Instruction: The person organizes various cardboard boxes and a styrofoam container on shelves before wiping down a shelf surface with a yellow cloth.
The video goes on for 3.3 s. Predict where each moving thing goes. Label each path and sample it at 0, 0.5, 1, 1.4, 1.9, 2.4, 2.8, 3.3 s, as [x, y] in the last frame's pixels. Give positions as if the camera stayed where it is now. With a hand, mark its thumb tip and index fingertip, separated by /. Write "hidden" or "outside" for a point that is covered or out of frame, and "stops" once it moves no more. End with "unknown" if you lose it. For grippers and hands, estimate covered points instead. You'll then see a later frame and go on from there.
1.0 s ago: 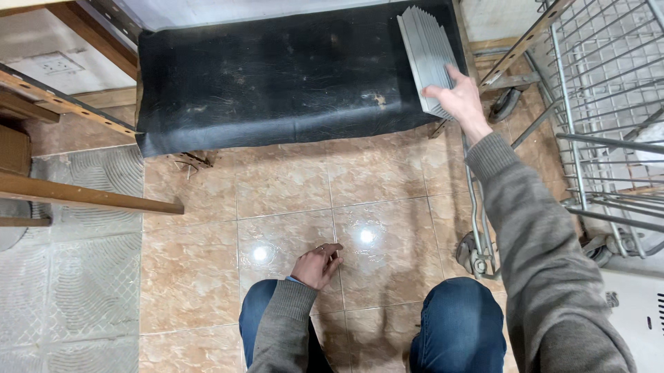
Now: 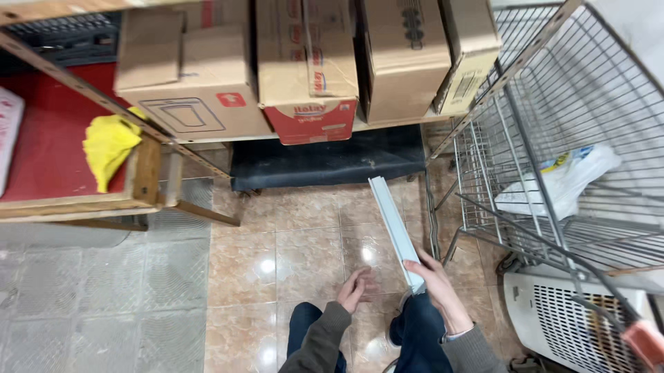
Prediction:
silver finned aluminum heat sink: [397, 234] [228, 321] [64, 344] outside [8, 164] [41, 153] [59, 152] [66, 154]
left hand: [364, 278]/[369, 268] [253, 343]/[261, 315] outside/[99, 340] outside [7, 217]/[17, 210] [17, 189]/[24, 178] [34, 188]/[37, 174] [42, 189]/[50, 182]
right hand: [405, 262]/[412, 244] outside/[256, 328] outside/[121, 348] outside/[30, 261] outside/[38, 178] [48, 157]/[81, 168] [67, 158]/[94, 169] [74, 163]/[100, 174]

